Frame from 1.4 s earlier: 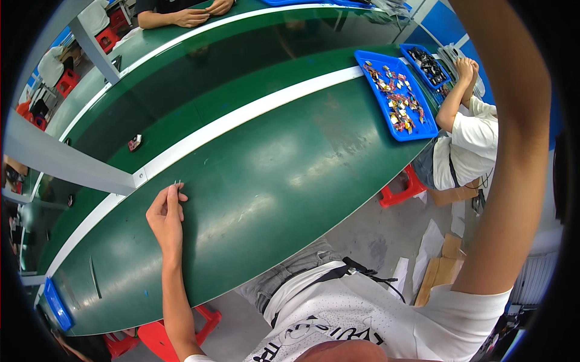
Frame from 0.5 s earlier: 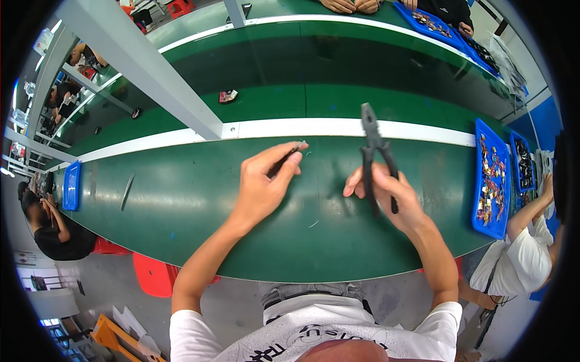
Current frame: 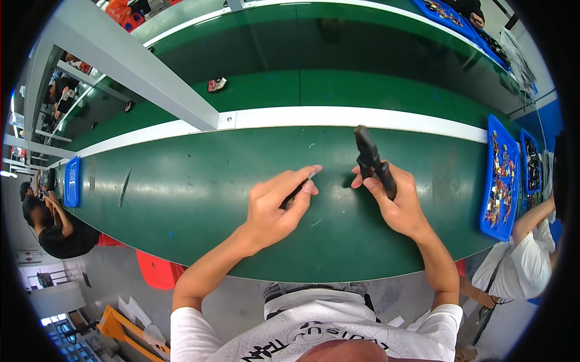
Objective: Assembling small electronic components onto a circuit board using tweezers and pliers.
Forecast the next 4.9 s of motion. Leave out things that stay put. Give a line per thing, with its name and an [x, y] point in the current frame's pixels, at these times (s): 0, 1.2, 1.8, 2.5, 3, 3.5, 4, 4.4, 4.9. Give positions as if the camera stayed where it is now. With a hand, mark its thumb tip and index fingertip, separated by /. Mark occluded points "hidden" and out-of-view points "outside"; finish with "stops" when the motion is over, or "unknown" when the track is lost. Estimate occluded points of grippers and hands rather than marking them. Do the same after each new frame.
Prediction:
black-handled pliers: [373, 161] [378, 195] [375, 199] [374, 201] [377, 206] [379, 203] stops
black tweezers with silver tips: [296, 190] [329, 220] [331, 222] [335, 225] [344, 231] [342, 228] [341, 229] stops
left hand: [306, 184]/[315, 168] [308, 209]/[323, 189] [311, 212]/[325, 192] [316, 215]/[327, 197] [326, 221]/[333, 206] stops
right hand: [364, 181]/[361, 169] [389, 184]/[375, 166] [384, 183]/[374, 167] [379, 184]/[372, 173] [385, 191]/[373, 176] [381, 186]/[373, 176] [385, 185]/[374, 174] [388, 184]/[376, 171] [384, 179]/[376, 170]

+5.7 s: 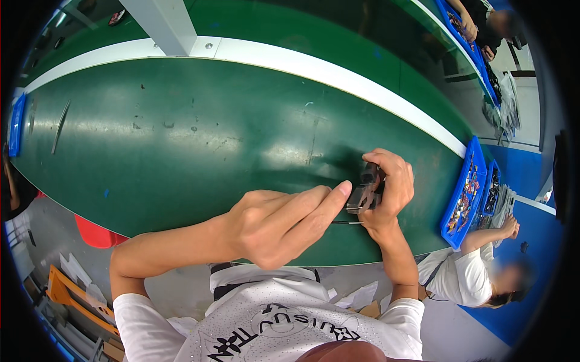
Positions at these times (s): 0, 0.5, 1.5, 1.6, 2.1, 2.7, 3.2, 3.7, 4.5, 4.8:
black-handled pliers: [367, 189] [365, 188] [361, 193] [361, 193] [358, 194] [355, 183] [378, 169] [410, 140] [395, 173] [365, 183]
black tweezers with silver tips: [333, 221] [333, 219] [328, 216] [329, 216] [328, 214] [322, 200] [312, 178] [305, 166] [309, 173] [310, 191]
left hand: [310, 203]/[333, 189] [311, 202]/[330, 187] [305, 202]/[327, 184] [305, 202]/[326, 183] [319, 218]/[328, 189] [322, 217]/[325, 177] [320, 183]/[322, 159] [311, 171]/[316, 149] [314, 177]/[318, 155] [318, 191]/[323, 172]
right hand: [375, 164]/[372, 155] [373, 163]/[369, 156] [356, 180]/[362, 165] [355, 178]/[362, 165] [352, 173]/[357, 165] [352, 168]/[357, 161] [378, 150]/[378, 141] [408, 138]/[392, 121] [383, 163]/[388, 143] [370, 171]/[373, 146]

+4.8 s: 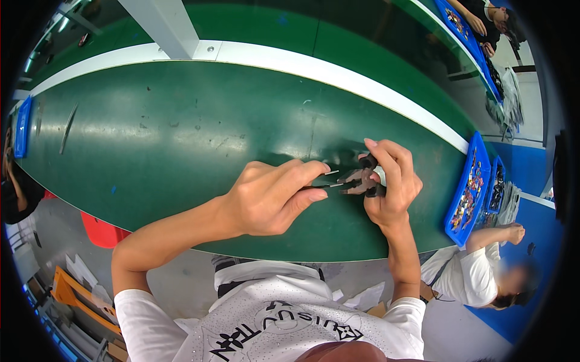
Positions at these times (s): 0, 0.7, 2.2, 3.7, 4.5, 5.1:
black-handled pliers: [365, 178] [362, 180] [362, 182] [336, 187] [336, 189] [337, 184]
black tweezers with silver tips: [309, 185] [314, 187] [317, 189] [282, 199] [283, 203] [288, 195]
left hand: [318, 185]/[322, 166] [322, 195]/[325, 169] [324, 192]/[326, 169] [309, 195]/[310, 175] stops
right hand: [371, 168]/[371, 141] [366, 167]/[369, 150] [364, 167]/[369, 153] [341, 178]/[352, 166] [338, 179]/[350, 171] [341, 178]/[349, 170]

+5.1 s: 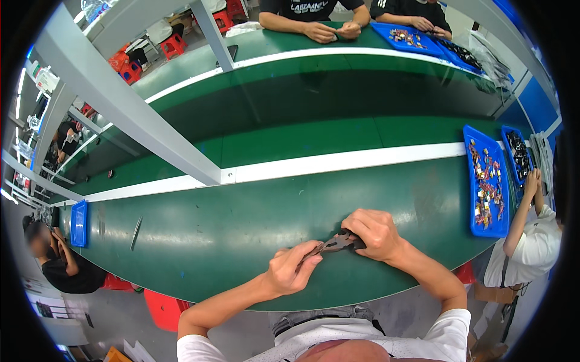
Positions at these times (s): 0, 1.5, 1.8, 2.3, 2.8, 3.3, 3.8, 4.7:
black-handled pliers: [344, 241] [397, 171] [402, 165] [400, 160] [366, 183] [427, 107] outside outside
black tweezers with silver tips: [305, 258] [303, 220] [306, 223] [307, 224] [304, 220] [309, 217] [310, 215] [311, 222]
left hand: [319, 254]/[316, 243] [302, 220]/[301, 214] [300, 224]/[302, 219] [300, 224]/[302, 219] [302, 223]/[302, 216] [309, 222]/[308, 214] [312, 220]/[309, 213] [312, 224]/[309, 215]
right hand: [349, 235]/[348, 227] [381, 178]/[378, 177] [391, 170]/[385, 168] [391, 168]/[385, 162] [358, 191]/[370, 171] [430, 117]/[412, 98] outside outside

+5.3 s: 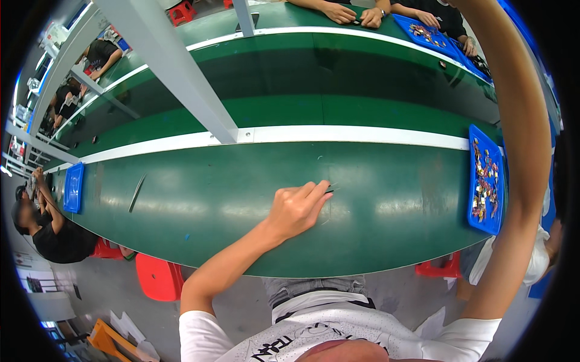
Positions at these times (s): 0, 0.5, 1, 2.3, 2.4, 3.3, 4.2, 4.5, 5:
black tweezers with silver tips: [326, 191] [326, 189] [329, 189] [348, 190] [348, 187] [358, 197] [356, 204] [358, 204] [360, 199]
left hand: [327, 194]/[328, 185] [327, 193]/[326, 184] [329, 193]/[328, 184] [347, 176]/[353, 181] [337, 177]/[340, 175] [346, 205]/[343, 201] stops

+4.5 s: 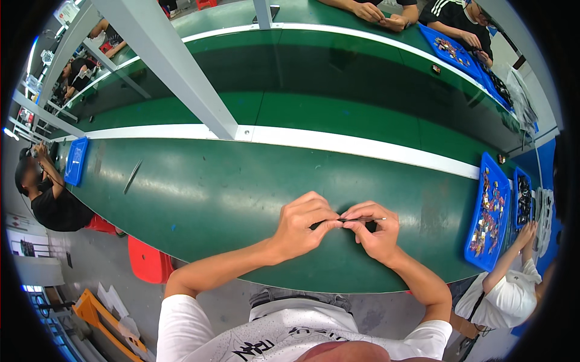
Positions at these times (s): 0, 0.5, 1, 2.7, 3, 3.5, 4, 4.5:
black tweezers with silver tips: [351, 220] [354, 215] [354, 217] [362, 210] stops
left hand: [338, 223]/[335, 217] [338, 218]/[335, 214] [339, 221]/[337, 215] [368, 305]/[378, 300] [362, 303]/[369, 301] [381, 327]/[438, 322] [340, 325]/[407, 303] [126, 335]/[368, 349]
right hand: [347, 221]/[349, 215] [347, 219]/[349, 214] [348, 219]/[351, 213] [352, 213]/[358, 207] [351, 213]/[356, 205] stops

